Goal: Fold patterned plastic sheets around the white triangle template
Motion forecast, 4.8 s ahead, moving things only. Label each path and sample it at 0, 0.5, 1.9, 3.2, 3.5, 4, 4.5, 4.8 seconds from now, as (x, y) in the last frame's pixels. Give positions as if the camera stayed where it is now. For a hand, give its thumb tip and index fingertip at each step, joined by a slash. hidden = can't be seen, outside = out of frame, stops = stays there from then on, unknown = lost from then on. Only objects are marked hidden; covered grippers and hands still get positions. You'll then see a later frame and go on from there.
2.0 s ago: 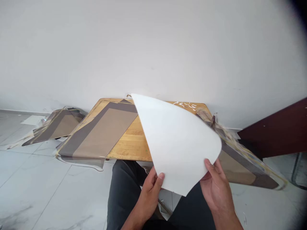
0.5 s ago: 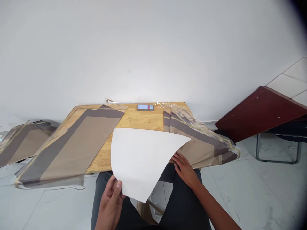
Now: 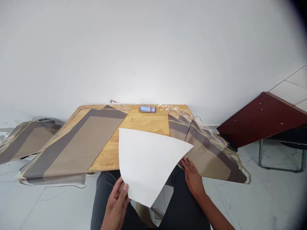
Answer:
white triangle template: (149, 161) (151, 162) (200, 143) stops
brown patterned plastic sheet: (79, 146) (79, 146) (86, 149) (105, 146) stops
stack of folded patterned plastic sheets: (207, 151) (201, 143) (216, 165) stops
roll of white double-sided tape: hidden hidden (158, 155) (161, 173) (159, 179) (157, 197) (160, 182) (162, 151)
left hand: (127, 184)/(127, 172) (129, 184)/(130, 174) (91, 169)/(96, 160) (138, 175)/(141, 168) (152, 187)/(155, 177) (151, 196)/(151, 195) (141, 178)/(141, 181) (138, 160)/(139, 160)
right hand: (186, 169)/(181, 159) (178, 169)/(175, 160) (181, 161)/(182, 160) (161, 184)/(161, 180) (155, 188)/(158, 189) (152, 198)/(154, 202) (157, 184)/(154, 181) (156, 156)/(156, 155)

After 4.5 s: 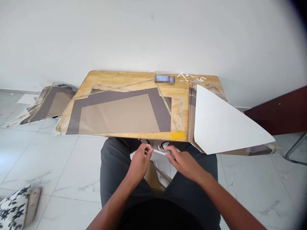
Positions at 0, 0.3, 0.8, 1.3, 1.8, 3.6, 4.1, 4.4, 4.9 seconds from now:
roll of white double-sided tape: (171, 154) (176, 125) (177, 125) (181, 125) (181, 125) hidden (206, 128) stops
left hand: (152, 148)/(152, 151) (149, 131)/(150, 131) (149, 130)/(150, 131) (150, 129)/(151, 131) (150, 129)/(152, 130) (167, 138)/(170, 129) (159, 138)/(161, 128) (152, 139)/(153, 129) (149, 140)/(151, 130)
right hand: (168, 155)/(165, 152) (169, 129)/(168, 128) (170, 129)/(170, 127) (171, 129)/(172, 127) (171, 128)/(173, 127) unknown

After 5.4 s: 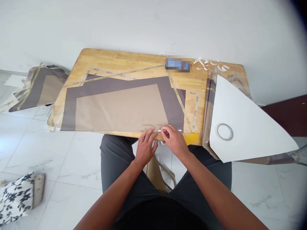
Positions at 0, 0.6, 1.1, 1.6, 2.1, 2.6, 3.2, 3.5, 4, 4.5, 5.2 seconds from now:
white tape backing strip: (173, 130) hidden hidden (161, 132) hidden hidden (169, 131) (172, 131) (165, 132) (222, 145) (179, 144)
left hand: (156, 141)/(158, 133) (156, 141)/(158, 133) (156, 141)/(158, 133) (157, 141)/(158, 133) (156, 141)/(158, 133) (156, 142)/(158, 133) (156, 141)/(158, 133) (156, 140)/(158, 132) (156, 141)/(158, 133) (156, 138)/(159, 132) (179, 145)/(179, 143)
right hand: (164, 132)/(162, 132) (161, 131)/(161, 132) (161, 131)/(162, 132) (162, 132)/(161, 132) (160, 132)/(161, 133) (163, 131)/(163, 132) (179, 127)/(181, 130) (161, 132)/(161, 132) (163, 130)/(163, 130) (226, 143)/(226, 143) (184, 145)/(183, 142)

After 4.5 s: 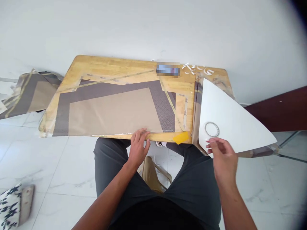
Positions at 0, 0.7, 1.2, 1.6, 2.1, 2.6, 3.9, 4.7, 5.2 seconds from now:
white triangle template: (229, 122) (229, 122) (229, 122) (229, 122) (229, 122) (229, 122) (229, 122) (233, 121) (235, 121)
brown patterned plastic sheet: (112, 111) (112, 111) (112, 111) (112, 111) (112, 111) (112, 111) (109, 112) (115, 117) (115, 116)
roll of white double-sided tape: (212, 129) (212, 129) (212, 129) (212, 129) (212, 129) (212, 129) (206, 128) (216, 128) (226, 127)
white tape backing strip: (208, 142) (168, 143) (165, 144) (163, 144) (178, 115) (187, 88) stops
left hand: (148, 139)/(151, 133) (169, 144)/(170, 142) (169, 144)/(169, 143) (169, 144)/(166, 143) (152, 140)/(155, 135) (143, 137)/(147, 133) (158, 129)/(160, 128) (168, 140)/(170, 138) (180, 132)/(180, 133)
right hand: (211, 139)/(211, 140) (173, 143)/(173, 141) (170, 148)/(166, 146) (168, 147)/(164, 142) (180, 112)/(178, 117) (198, 89)/(198, 86) (202, 135)/(200, 132) (206, 145)/(204, 139) (223, 150)/(220, 140)

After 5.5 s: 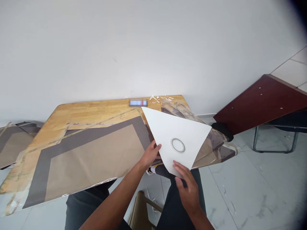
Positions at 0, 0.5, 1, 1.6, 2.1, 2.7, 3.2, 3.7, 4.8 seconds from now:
white triangle template: (177, 137) (160, 128) (104, 140) (106, 146) (113, 140) (125, 136) stops
brown patterned plastic sheet: (95, 155) (95, 155) (95, 155) (86, 165) (91, 160) (106, 154) (103, 153) (103, 153) (104, 157)
roll of white double-sided tape: (178, 145) (178, 146) (183, 150) stops
left hand: (162, 141)/(163, 139) (147, 153)/(150, 146) (96, 161)/(100, 158) (108, 186)/(111, 179) (116, 177)/(118, 171) (127, 170)/(130, 165) (124, 168)/(126, 160) (124, 168)/(126, 159) (126, 173)/(129, 170)
right hand: (177, 172)/(173, 163) (176, 156)/(175, 153) (179, 158)/(181, 156) (155, 163)/(158, 168) (162, 160)/(162, 170) (164, 163)/(163, 168) (135, 163)/(135, 156) (138, 163)/(136, 156) (137, 164)/(138, 160)

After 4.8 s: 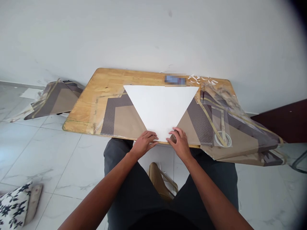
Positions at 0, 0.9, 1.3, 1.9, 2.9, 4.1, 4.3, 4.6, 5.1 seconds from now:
brown patterned plastic sheet: (139, 123) (140, 120) (139, 118) (139, 117) (139, 116) (135, 117) (135, 118) stops
left hand: (158, 142)/(159, 140) (157, 138)/(159, 137) (157, 134)/(158, 135) (157, 132)/(158, 133) (158, 130)/(158, 131) (152, 133)/(153, 134) (153, 134)/(154, 134) (153, 135)/(154, 135) (152, 138)/(154, 138)
right hand: (168, 138)/(168, 135) (166, 137)/(164, 138) (167, 135)/(165, 135) (167, 133)/(166, 133) (167, 131)/(166, 131) (162, 133)/(160, 133) (162, 133)/(161, 134) (163, 134)/(161, 135) (162, 137)/(161, 138)

